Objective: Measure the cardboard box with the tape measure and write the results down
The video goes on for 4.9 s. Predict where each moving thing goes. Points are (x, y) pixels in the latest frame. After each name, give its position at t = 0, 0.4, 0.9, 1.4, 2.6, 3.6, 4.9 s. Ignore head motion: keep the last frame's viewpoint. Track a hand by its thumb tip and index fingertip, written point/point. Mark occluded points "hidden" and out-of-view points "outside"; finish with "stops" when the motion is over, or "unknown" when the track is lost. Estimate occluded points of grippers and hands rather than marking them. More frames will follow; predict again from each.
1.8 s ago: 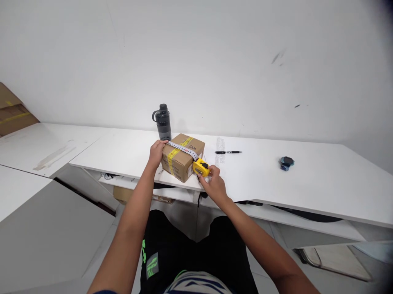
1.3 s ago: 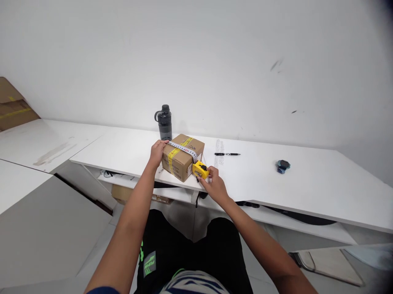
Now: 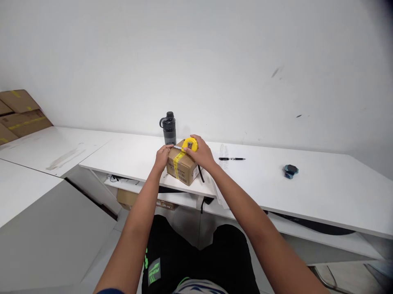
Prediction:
yellow tape measure: (190, 145) (201, 131) (179, 146) (169, 147) (174, 146) (173, 147) (177, 152)
left hand: (170, 150)/(174, 147) (163, 156)/(163, 152) (156, 162)/(156, 161) (172, 161)/(172, 155) (170, 157)/(169, 151) (158, 155)/(171, 153) (172, 159)/(168, 152)
right hand: (186, 149)/(189, 137) (196, 129)/(204, 125) (175, 146)/(180, 136) (168, 151)/(165, 138) (173, 152)/(172, 134) (172, 152)/(170, 135) (173, 154)/(172, 146)

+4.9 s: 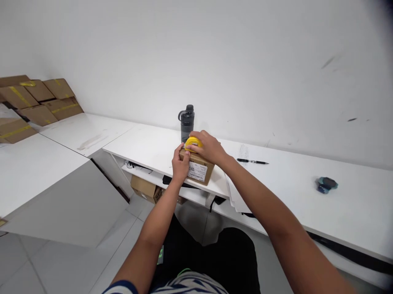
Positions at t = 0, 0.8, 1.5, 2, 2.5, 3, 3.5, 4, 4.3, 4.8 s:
yellow tape measure: (193, 145) (237, 156) (228, 155) (230, 156) (227, 153) (188, 143) (193, 137) (245, 160) (265, 179) (241, 154)
small cardboard box with yellow tape and label: (198, 166) (200, 158) (199, 159) (199, 159) (199, 160) (200, 164) (198, 165) (198, 151) (203, 139) (203, 139)
left hand: (187, 150)/(183, 144) (188, 150)/(185, 144) (187, 150)/(181, 141) (187, 151)/(182, 144) (186, 151)/(183, 142) (186, 151)/(182, 142) (188, 151)/(184, 141) (189, 143)/(185, 138) (226, 155)/(207, 137) (245, 150)/(235, 144)
right hand: (189, 145)/(189, 137) (231, 160)/(232, 148) (223, 159)/(225, 147) (223, 159)/(226, 147) (220, 157)/(221, 145) (185, 147)/(182, 134) (189, 141)/(192, 129) (240, 160)/(265, 146) (271, 172)/(280, 164) (260, 153)/(261, 153)

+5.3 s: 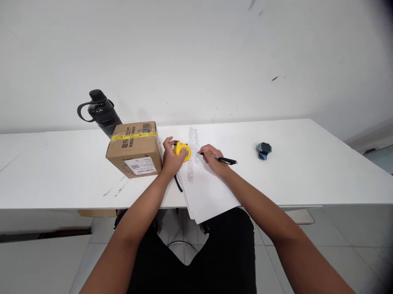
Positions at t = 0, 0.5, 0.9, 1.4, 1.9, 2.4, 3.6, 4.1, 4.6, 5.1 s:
left hand: (184, 150)/(174, 139) (184, 150)/(178, 138) (182, 150)/(180, 139) (184, 152)/(183, 141) stops
right hand: (204, 147)/(200, 154) (195, 156)/(199, 164) (195, 157)/(198, 164) (196, 157)/(200, 165) (197, 156)/(204, 164) (197, 157)/(204, 165) (199, 156)/(205, 164) (199, 156)/(204, 164) (202, 156)/(209, 163) (201, 156)/(208, 164)

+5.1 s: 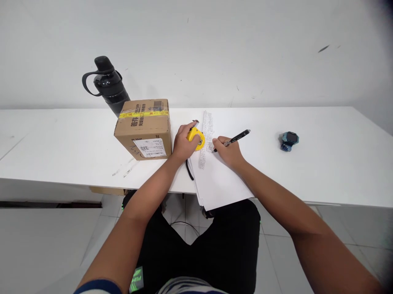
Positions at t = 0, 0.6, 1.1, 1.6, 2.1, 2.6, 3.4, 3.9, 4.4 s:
black pen: (233, 140) (234, 140) (234, 141) (233, 141) (233, 147) (229, 147) stops
right hand: (214, 141)/(222, 150) (214, 140)/(220, 150) (213, 140)/(218, 150) (212, 140)/(217, 150) (211, 138)/(213, 144) (209, 138)/(210, 142) (209, 137)/(209, 139) stops

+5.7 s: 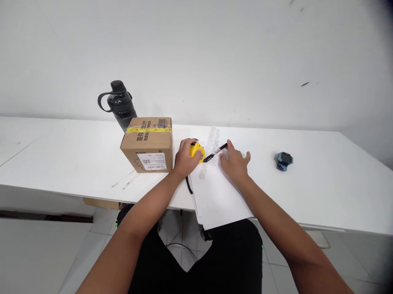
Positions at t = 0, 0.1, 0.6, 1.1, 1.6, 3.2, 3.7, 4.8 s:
yellow tape measure: (196, 153) (197, 152) (170, 174) (125, 136) (129, 134) (116, 140) (121, 134) (119, 132)
small cardboard box with yellow tape and label: (147, 145) (147, 145) (147, 145) (155, 155) (156, 159) (143, 178) (139, 178) (139, 178)
black pen: (216, 152) (208, 147) stops
left hand: (198, 151)/(196, 141) (197, 150)/(196, 140) (159, 187)/(151, 164) (124, 150)/(124, 145) (126, 149)/(126, 136) (123, 153)/(106, 141) (120, 144)/(123, 136) (120, 143)/(125, 135)
right hand: (221, 154)/(225, 140) (220, 152)/(226, 138) (182, 169)/(177, 149) (118, 140)/(118, 130) (126, 141)/(124, 133) (109, 152)/(111, 125) (117, 140)/(118, 123) (119, 142)/(114, 120)

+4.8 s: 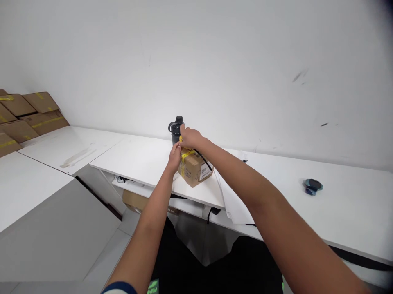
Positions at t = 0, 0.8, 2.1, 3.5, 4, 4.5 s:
yellow tape measure: (182, 140) (209, 156) (180, 139) (169, 157) (186, 160) (211, 166)
small cardboard box with yellow tape and label: (195, 166) (195, 166) (177, 166) (182, 175) stops
left hand: (180, 146)/(183, 142) (180, 147)/(184, 145) (159, 162)/(161, 155) unknown
right hand: (182, 145)/(181, 133) (207, 161)/(208, 151) (173, 140)/(178, 120) (166, 162)/(161, 148) (184, 167)/(179, 154) (208, 172)/(205, 159)

